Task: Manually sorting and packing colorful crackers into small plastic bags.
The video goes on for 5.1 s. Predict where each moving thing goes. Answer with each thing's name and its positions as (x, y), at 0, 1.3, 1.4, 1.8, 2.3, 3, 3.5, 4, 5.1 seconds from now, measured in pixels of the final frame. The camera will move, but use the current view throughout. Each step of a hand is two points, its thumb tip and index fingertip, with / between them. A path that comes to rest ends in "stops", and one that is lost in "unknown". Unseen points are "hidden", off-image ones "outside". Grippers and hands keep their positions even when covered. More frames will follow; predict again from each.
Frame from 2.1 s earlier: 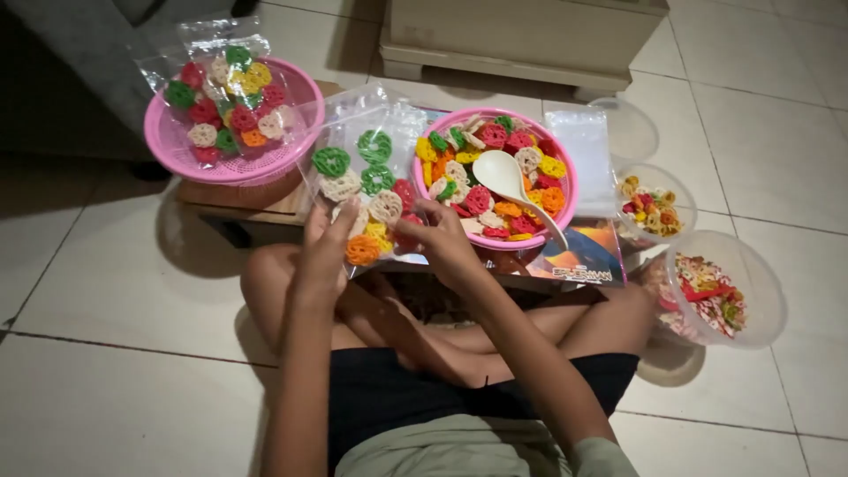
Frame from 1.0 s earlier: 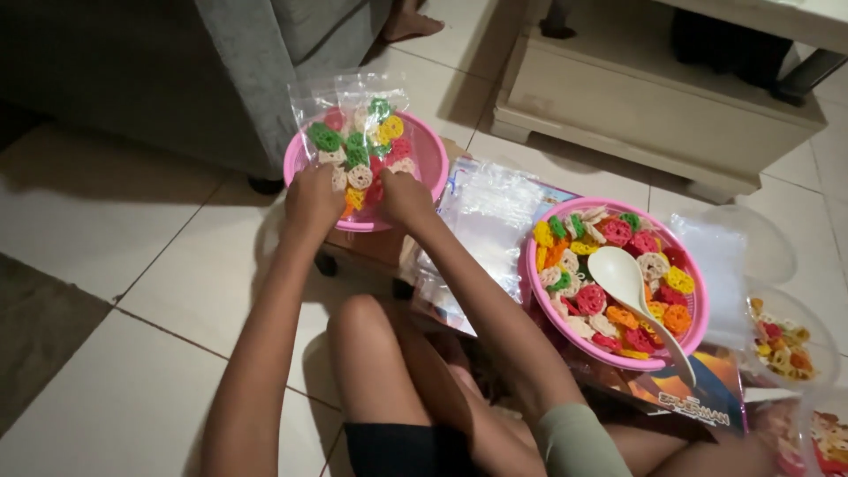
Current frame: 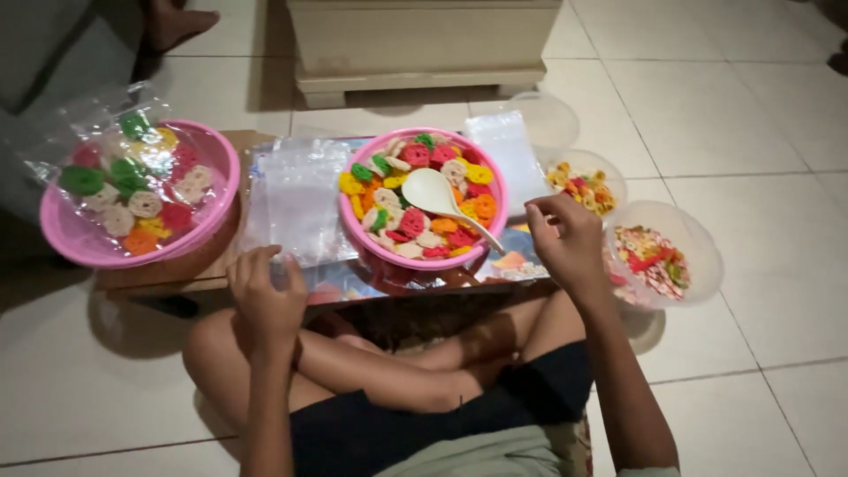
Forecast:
clear plastic zip bag: hidden (400, 201) (432, 224) (499, 215) (506, 219) (523, 228) (492, 228) (484, 211) (467, 206)
left hand: (291, 256)/(283, 249) (348, 223)/(339, 216) (368, 215)/(348, 205) (430, 239)/(435, 241) (488, 289)/(499, 278) (547, 301)/(517, 256) (519, 281)/(505, 253) (493, 259)/(499, 258) (488, 262)/(491, 271)
right hand: (530, 208)/(528, 207) (459, 219)/(454, 192) (505, 225)/(499, 193) (561, 230)/(585, 207) (498, 268)/(515, 228) (522, 287)/(513, 259) (508, 306)/(506, 264) (493, 304)/(495, 279) (487, 261)/(490, 234)

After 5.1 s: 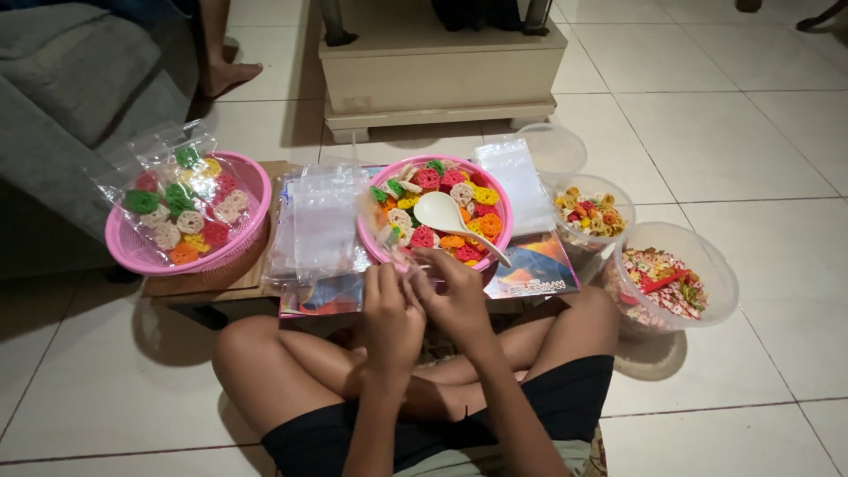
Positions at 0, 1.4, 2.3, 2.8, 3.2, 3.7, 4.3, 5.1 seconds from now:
clear plastic zip bag: (380, 228) (353, 285) (369, 256) (375, 242) (333, 246) (302, 245) (303, 253) (315, 252)
white plastic spoon: (452, 221) (452, 221) (452, 221) (452, 221) (452, 221) (462, 214) (448, 238) (427, 257)
red round cracker: (423, 238) (423, 238) (423, 238) (423, 238) (423, 238) (423, 238) (407, 239) (374, 265)
left hand: (408, 275)/(409, 284) (325, 295)/(293, 246) (350, 268)/(301, 245) (397, 261)/(363, 234) (354, 251)/(351, 241) (320, 261)/(324, 242) (319, 267)/(331, 242) (356, 277)/(335, 234)
right hand: (409, 275)/(408, 250) (409, 291)/(405, 252) (410, 295)/(397, 264) (426, 282)/(408, 246) (450, 251)/(446, 213) (507, 231)/(494, 212) (507, 251)/(488, 234) (498, 256)/(472, 245)

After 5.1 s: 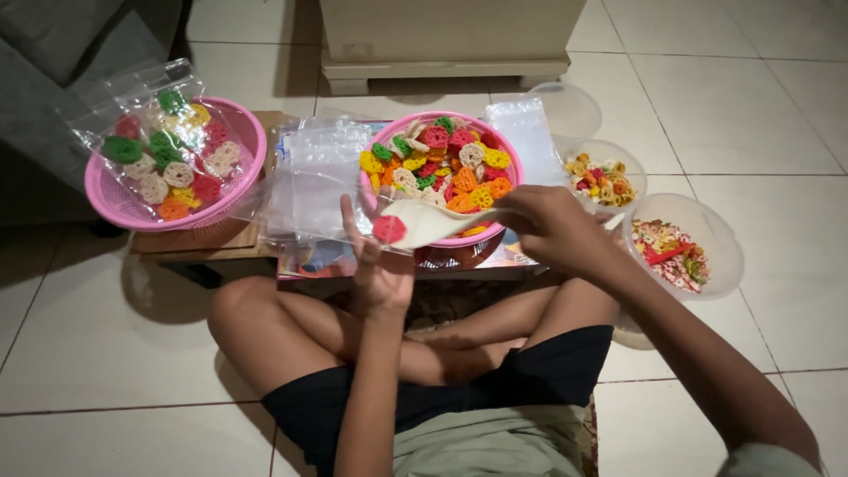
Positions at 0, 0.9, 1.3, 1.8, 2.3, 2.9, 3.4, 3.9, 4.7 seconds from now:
clear plastic zip bag: (325, 212) (277, 238) (277, 238) (280, 234) (278, 233) (290, 227) (336, 232) (287, 242) (292, 230)
white plastic spoon: (444, 223) (528, 131) (505, 137) (476, 155) (476, 176) (494, 192) (401, 233) (467, 195) (477, 200)
red round cracker: (388, 229) (277, 226) (278, 226) (280, 224) (279, 224) (288, 221) (323, 215) (268, 227) (277, 213)
cream round cracker: hidden hidden hidden hidden (446, 175) (448, 190) (343, 236) (252, 243) (252, 232)
left hand: (369, 241)/(344, 193) (300, 245)/(289, 216) (305, 247)/(289, 214) (306, 246)/(287, 216) (304, 246)/(289, 212) (322, 249)/(301, 203) (362, 277)/(360, 196) (315, 273)/(299, 199) (320, 263)/(301, 197)
right hand: (521, 226)/(494, 212) (571, 136)/(550, 131) (561, 143)/(541, 137) (523, 155)/(508, 152) (522, 169)/(523, 160) (579, 181)/(583, 169) (454, 236)/(442, 210) (541, 155)/(564, 139) (498, 187)/(506, 180)

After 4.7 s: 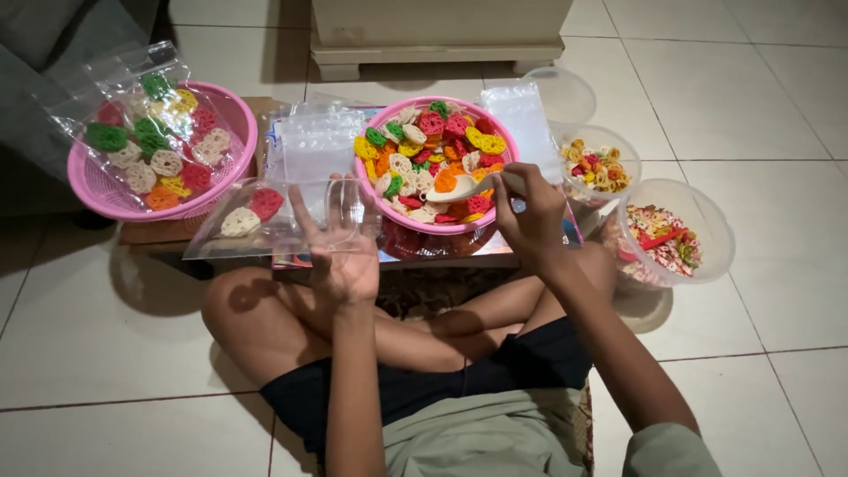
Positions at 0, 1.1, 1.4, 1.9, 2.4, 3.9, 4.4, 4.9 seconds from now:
clear plastic zip bag: (282, 220) (283, 220) (287, 218) (331, 213) (290, 226) (298, 220) (273, 227) (277, 225)
white plastic spoon: (473, 187) (477, 171) (477, 192) (434, 187) (494, 182) (435, 188) (445, 193) (471, 188)
red round cracker: (266, 203) (268, 207) (272, 206) (325, 199) (274, 216) (280, 210) (260, 219) (263, 215)
cream round cracker: (240, 223) (242, 224) (246, 222) (300, 212) (251, 235) (256, 228) (238, 235) (240, 232)
orange round cracker: (445, 182) (432, 158) (415, 190) (356, 215) (298, 227) (303, 225) (284, 230) (286, 229)
cream round cracker: hidden hidden hidden hidden hidden hidden (413, 190) (432, 184)
left hand: (313, 254)/(290, 186) (322, 254)/(295, 192) (329, 250)/(300, 190) (373, 243)/(361, 193) (302, 242)/(297, 200) (310, 242)/(308, 195) (288, 247)/(285, 202) (288, 246)/(290, 200)
right hand: (494, 173)/(502, 166) (538, 179)/(538, 169) (553, 187)/(553, 173) (458, 156)/(470, 133) (542, 146)/(555, 153) (450, 161)/(448, 152) (479, 201)/(482, 206) (520, 190)/(520, 195)

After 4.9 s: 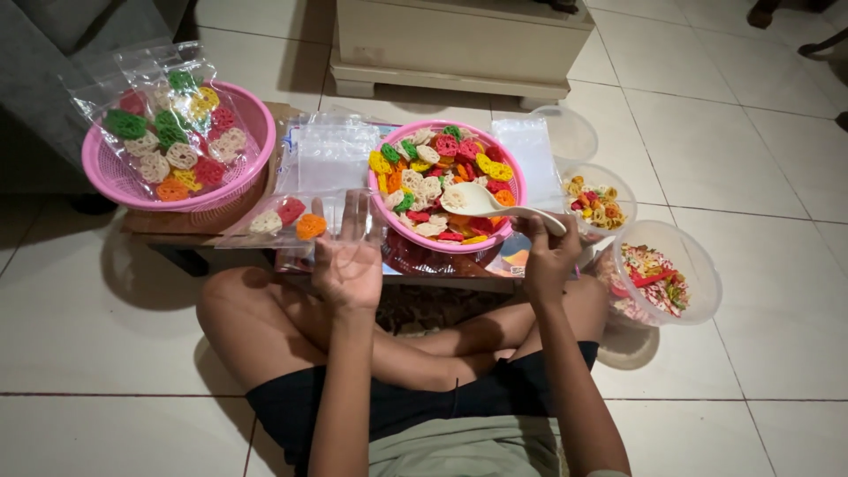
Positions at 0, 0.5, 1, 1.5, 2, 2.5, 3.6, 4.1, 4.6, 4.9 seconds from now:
clear plastic zip bag: (302, 221) (313, 220) (319, 224) (338, 223) (342, 196) (403, 205) (508, 189) (440, 174) (430, 175) (443, 179)
white plastic spoon: (493, 207) (488, 216) (436, 234) (439, 221) (515, 190) (467, 196) (477, 187) stops
red round cracker: (290, 211) (299, 210) (302, 206) (326, 210) (313, 177) (392, 199) (497, 252) (488, 234) (487, 236) (496, 225)
cream round cracker: (266, 224) (273, 222) (277, 219) (302, 222) (292, 193) hidden (466, 249) (463, 257) (459, 261) hidden
orange round cracker: (310, 227) (318, 227) (329, 228) (338, 229) (324, 197) (377, 209) (480, 221) (452, 220) (436, 231) (450, 235)
cream round cracker: (454, 199) (432, 204) (382, 231) (363, 227) (353, 194) (402, 218) hidden (477, 214) (470, 219) hidden
left hand: (313, 243)/(315, 199) (325, 244)/(324, 198) (360, 256)/(333, 197) (345, 246)/(361, 198) (339, 206)/(346, 164) (383, 205)/(397, 247) (465, 243)/(455, 226) (472, 237)/(462, 227) (476, 239)/(457, 220) (489, 239)/(465, 216)
right hand: (538, 213)/(538, 218) (566, 223)/(566, 229) (484, 239)/(496, 237) (471, 208)/(486, 205) (553, 204)/(553, 214) (481, 225)/(489, 215) (506, 217)/(510, 196) (482, 259)/(491, 205) (481, 260)/(487, 217) (491, 238)/(502, 214)

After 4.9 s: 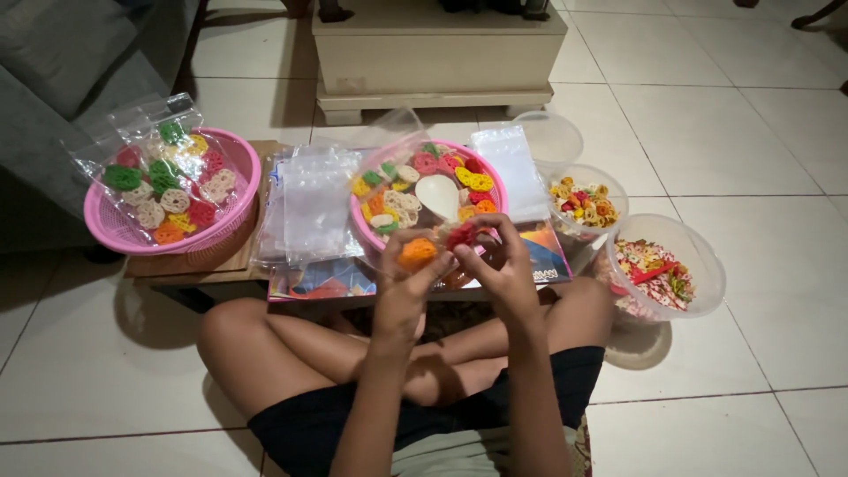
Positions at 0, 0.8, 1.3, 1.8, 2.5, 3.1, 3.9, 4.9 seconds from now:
clear plastic zip bag: (404, 199) (396, 209) (384, 210) (379, 208) (417, 200) (423, 194) (421, 190) (444, 188)
red round cracker: (461, 237) (459, 227) (447, 224) (429, 221) (454, 232) (476, 243) (466, 247) (463, 259)
cream round cracker: hidden hidden (441, 268) (426, 265) (437, 269) (446, 272) (430, 274) (416, 272)
orange round cracker: (417, 252) (415, 254) (407, 253) (390, 249) (415, 253) (422, 250) (412, 244) (428, 248)
left hand: (454, 251)/(430, 231) (454, 258)/(434, 239) (437, 246)/(420, 228) (412, 238)/(410, 224) (456, 251)/(439, 236) (457, 245)/(439, 229) (439, 256)/(416, 227) (459, 267)/(424, 230)
right hand: (457, 250)/(467, 225) (448, 232)/(477, 205) (451, 232)/(492, 190) (446, 241)/(479, 194) (456, 242)/(462, 228) (467, 232)/(471, 220) (482, 237)/(478, 229) (477, 241)/(474, 239)

